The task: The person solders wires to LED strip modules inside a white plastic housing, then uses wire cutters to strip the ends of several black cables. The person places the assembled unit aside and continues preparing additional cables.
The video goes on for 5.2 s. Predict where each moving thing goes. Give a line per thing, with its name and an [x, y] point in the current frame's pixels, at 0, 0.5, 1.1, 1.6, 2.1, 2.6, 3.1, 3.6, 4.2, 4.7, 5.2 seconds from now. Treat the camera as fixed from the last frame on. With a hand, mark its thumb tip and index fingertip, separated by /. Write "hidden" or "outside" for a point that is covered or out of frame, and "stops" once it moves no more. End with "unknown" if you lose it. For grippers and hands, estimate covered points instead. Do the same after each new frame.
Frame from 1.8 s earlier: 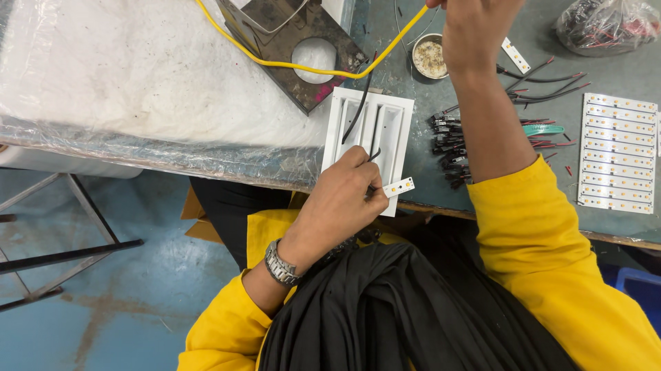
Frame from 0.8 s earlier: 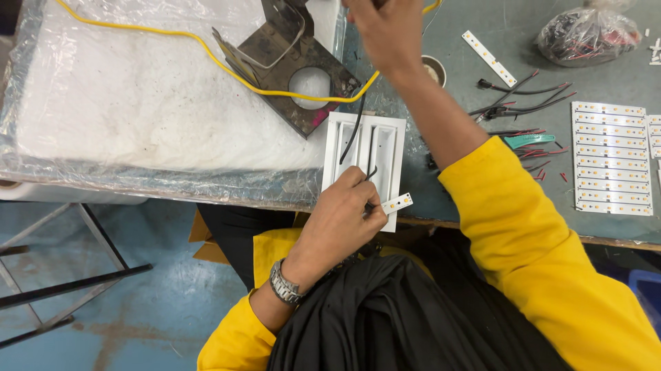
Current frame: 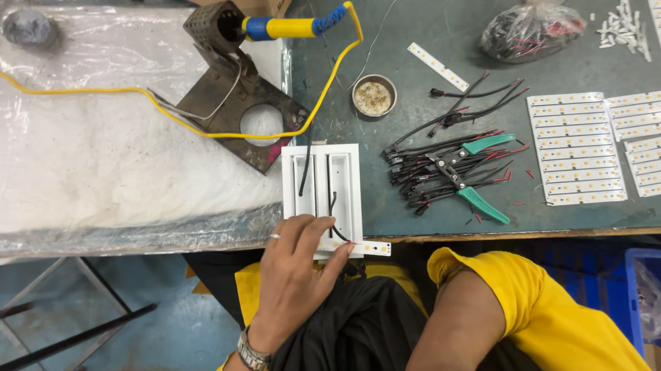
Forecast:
white plastic housing: [322, 200] [322, 200] [322, 200] [322, 223] [312, 219] [335, 222] [344, 221] [349, 214] [328, 233] stops
white LED strip with wire: [353, 246] [351, 249] [361, 274] [344, 295] [302, 290] [300, 285] [309, 276] [320, 268] [310, 300] stops
black cable with red lead: [307, 163] [307, 163] [307, 163] [313, 181] [340, 187] [368, 193] [381, 195] [384, 180] [355, 198] [351, 198] [330, 198]
left hand: [344, 247]/[327, 220] [329, 251]/[309, 232] [380, 291]/[329, 248] [351, 298]/[320, 266] [298, 292]/[296, 270] [286, 284]/[271, 242] [277, 276]/[274, 229] [279, 266]/[279, 234] [367, 251]/[370, 233] [380, 228]/[382, 216] [340, 218]/[342, 213]
right hand: [367, 353]/[346, 344] outside outside outside outside [314, 250]/[316, 240] [320, 232]/[324, 213] [334, 248]/[335, 217] [389, 339]/[371, 305] [403, 344]/[389, 332] [386, 235]/[383, 215]

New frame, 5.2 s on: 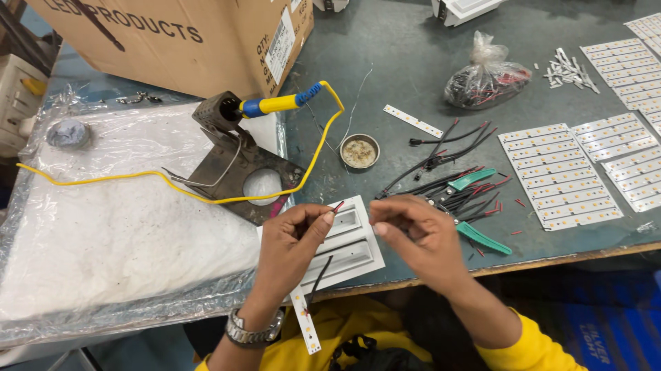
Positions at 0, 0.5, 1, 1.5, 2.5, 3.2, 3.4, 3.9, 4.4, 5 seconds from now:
round metal flux tin: [359, 151] [359, 151] [359, 151] [354, 152] [377, 162] [391, 206] [387, 206] [382, 208] [381, 209] [387, 202]
black cable with red lead: [324, 217] [322, 203] [320, 202] [325, 208] [329, 215] [355, 221] [356, 218] [355, 215] stops
left hand: [329, 218]/[332, 216] [322, 206]/[328, 204] [320, 205]/[325, 204] [324, 213]/[323, 219] [328, 221]/[326, 227] [355, 225]/[349, 232] [356, 222]/[351, 230] [357, 216]/[350, 227] [358, 215]/[352, 227] [349, 215]/[348, 224]
right hand: [381, 230]/[375, 208] [344, 212]/[339, 186] [357, 198]/[357, 168] [349, 181]/[360, 112] [373, 197]/[382, 113] [381, 236]/[417, 182] [380, 236]/[412, 180] [379, 239]/[406, 186] [378, 240]/[404, 189] [377, 233]/[411, 174]

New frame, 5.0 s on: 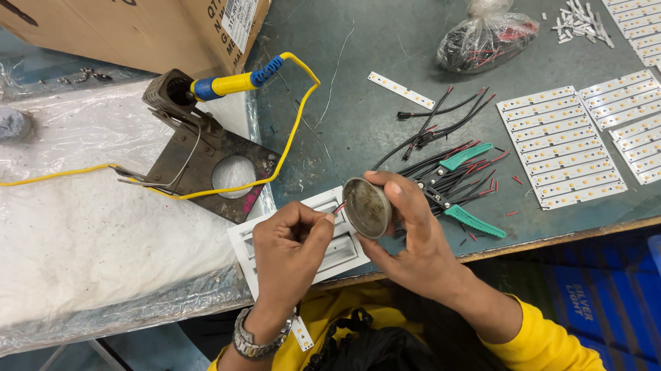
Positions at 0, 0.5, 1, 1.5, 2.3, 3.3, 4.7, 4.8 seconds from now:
round metal flux tin: [367, 207] [363, 211] [353, 224] [349, 226] [347, 229] [346, 226] [362, 163] [352, 153]
black cable with red lead: [332, 214] [323, 217] [322, 217] [320, 216] [317, 212] [315, 209] [307, 208] [305, 209]
left hand: [327, 217]/[327, 226] [319, 220]/[316, 231] [320, 222]/[317, 233] [316, 216]/[315, 230] [314, 212]/[308, 229] [311, 210]/[307, 227] [302, 212]/[303, 219] [301, 214]/[303, 219]
right hand: [358, 236]/[392, 184] [354, 240]/[394, 184] [351, 246]/[374, 212] [351, 244]/[367, 219] [353, 242]/[362, 220] [353, 243]/[358, 215] [361, 196]/[384, 108] [353, 182]/[366, 97]

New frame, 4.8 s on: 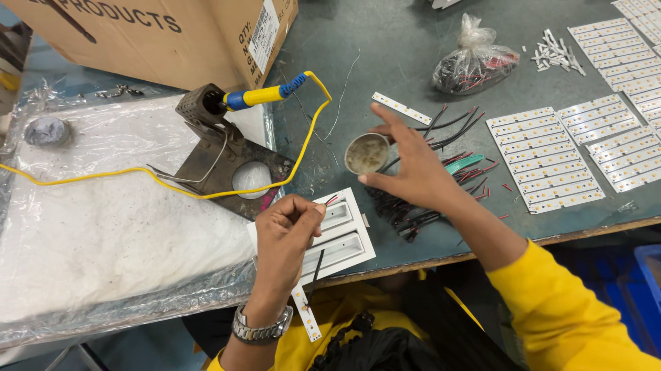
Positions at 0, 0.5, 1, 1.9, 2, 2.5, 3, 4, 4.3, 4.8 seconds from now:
round metal flux tin: [367, 154] [364, 153] [387, 199] [402, 196] [405, 200] [406, 204] [403, 207] [380, 157] [361, 127] [361, 127]
black cable with red lead: [323, 205] [321, 213] [333, 214] [333, 220] [336, 220] [346, 219] [343, 219] [332, 233] [318, 226] [309, 223]
left hand: [319, 210]/[321, 215] [326, 217]/[327, 206] [341, 219]/[341, 212] [334, 219]/[337, 220] [338, 219]/[337, 220] [348, 223]/[348, 220] [345, 222]/[344, 220] [338, 234]/[333, 233] [325, 251]/[322, 249] [305, 243]/[302, 241]
right hand: [366, 182]/[378, 106] [360, 182]/[377, 106] [378, 237]/[413, 161] [386, 236]/[425, 166] [388, 238]/[428, 172] [389, 245]/[429, 169] [392, 249]/[428, 169] [373, 186]/[380, 115] [381, 139]/[383, 84] [392, 120]/[390, 95]

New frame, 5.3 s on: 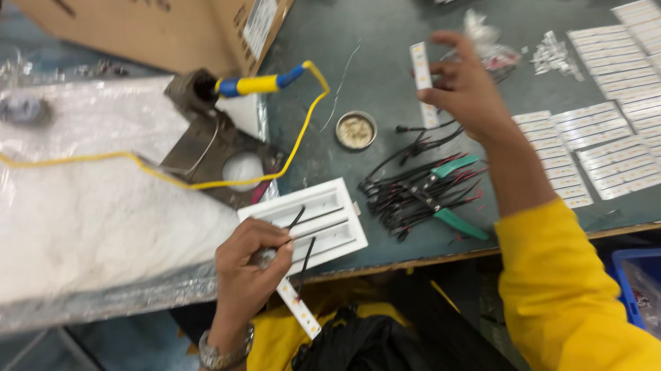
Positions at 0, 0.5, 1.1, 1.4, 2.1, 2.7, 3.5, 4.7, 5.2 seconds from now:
white LED strip: [424, 85] [363, 196] [372, 199] [374, 197] [386, 205] [388, 211] [356, 219] [331, 218] [312, 225]
black cable with red lead: [294, 222] [310, 212] [301, 219] [302, 218] [291, 201] [302, 202] [306, 213] [315, 211] [312, 210]
left hand: [288, 247]/[282, 244] [313, 246]/[313, 237] [304, 246]/[303, 240] [303, 232]/[292, 228] [299, 197]/[289, 198] [310, 200]/[302, 200] [307, 228]/[305, 224] [317, 250]/[317, 241] [312, 248]/[309, 240]
right hand: [419, 99]/[430, 41] [378, 213]/[385, 144] [368, 225]/[378, 155] [372, 214]/[391, 156] [406, 191]/[408, 163] [409, 201]/[412, 176] [385, 218]/[393, 198] [361, 225]/[358, 209] [356, 224]/[352, 204]

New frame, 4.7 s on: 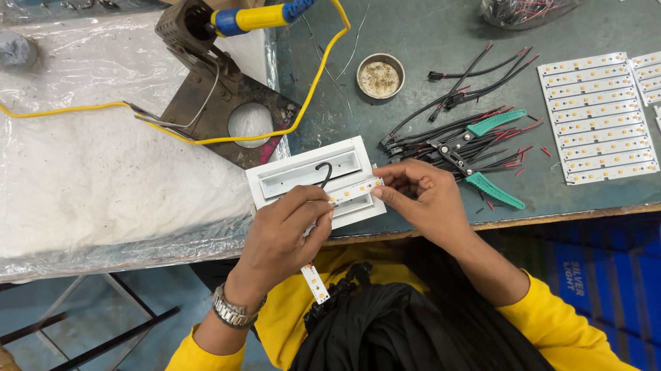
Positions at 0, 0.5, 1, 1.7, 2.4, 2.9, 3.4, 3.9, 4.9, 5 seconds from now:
yellow and blue soldering iron: [241, 20] [241, 20] [241, 20] [241, 20] [461, 7] [513, 141] [483, 203] [463, 218] [463, 239] [463, 239]
right hand: [377, 191]/[375, 173] [372, 190]/[368, 168] [387, 179]/[386, 153] [268, 65]/[281, 27] outside/[470, 13] [528, 139]/[511, 137] [464, 205]/[462, 190] [437, 216]/[436, 200] [438, 235]/[439, 222] [439, 235]/[437, 222]

